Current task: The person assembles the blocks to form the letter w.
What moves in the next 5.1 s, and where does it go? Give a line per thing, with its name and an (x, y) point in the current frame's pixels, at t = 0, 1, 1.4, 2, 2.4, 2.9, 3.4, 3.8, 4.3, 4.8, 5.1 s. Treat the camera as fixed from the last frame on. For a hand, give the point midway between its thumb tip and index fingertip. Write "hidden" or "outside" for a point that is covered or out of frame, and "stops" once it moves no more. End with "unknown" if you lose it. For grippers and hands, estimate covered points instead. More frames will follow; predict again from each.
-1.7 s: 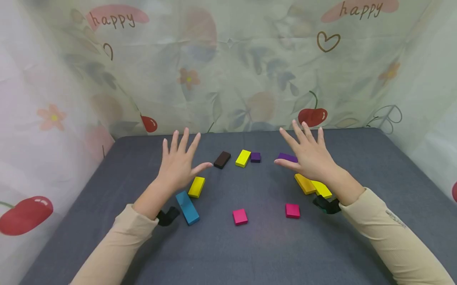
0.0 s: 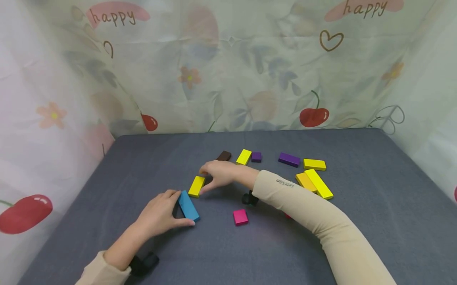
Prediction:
long blue block: (189, 207) (190, 205) (200, 201) (210, 196) (210, 192) stops
short yellow block: (196, 186) (199, 183) (203, 173) (201, 166) (200, 165) (200, 167) stops
left hand: (189, 204) (190, 203) (200, 199) (210, 193) (210, 189) stops
right hand: (201, 182) (201, 181) (204, 172) (202, 166) (201, 164) (201, 166) (201, 166) (202, 166) (202, 166) (202, 166) (204, 162)

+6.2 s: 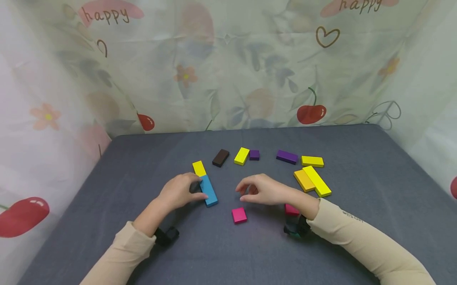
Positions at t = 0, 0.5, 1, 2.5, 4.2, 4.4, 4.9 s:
pink square block: (239, 215) (239, 215) (239, 215) (231, 206) (223, 207) stops
right hand: (238, 195) (240, 206) (241, 211) (236, 204) (228, 205) stops

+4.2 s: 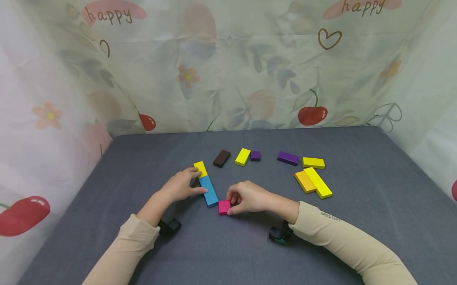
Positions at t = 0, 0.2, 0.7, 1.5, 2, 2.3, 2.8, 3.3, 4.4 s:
right hand: (229, 206) (229, 206) (228, 206) (228, 203) (232, 185) (228, 166) (224, 156) stops

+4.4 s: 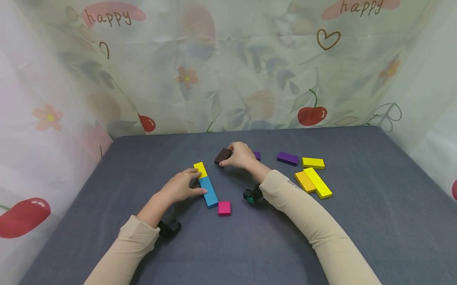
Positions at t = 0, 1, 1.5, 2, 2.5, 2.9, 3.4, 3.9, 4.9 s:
dark brown block: (223, 157) (230, 167) (234, 174) (238, 180) (239, 186) (239, 191) stops
right hand: (225, 156) (232, 166) (237, 174) (240, 179) (242, 186) (242, 190) stops

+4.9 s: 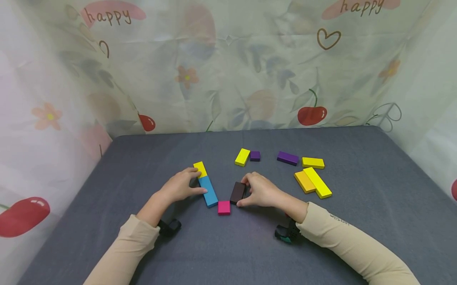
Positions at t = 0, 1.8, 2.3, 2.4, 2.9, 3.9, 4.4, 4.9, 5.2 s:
right hand: (239, 192) (246, 170) (246, 156) (245, 155) (244, 155) (243, 155) (244, 155) (247, 158) (246, 163)

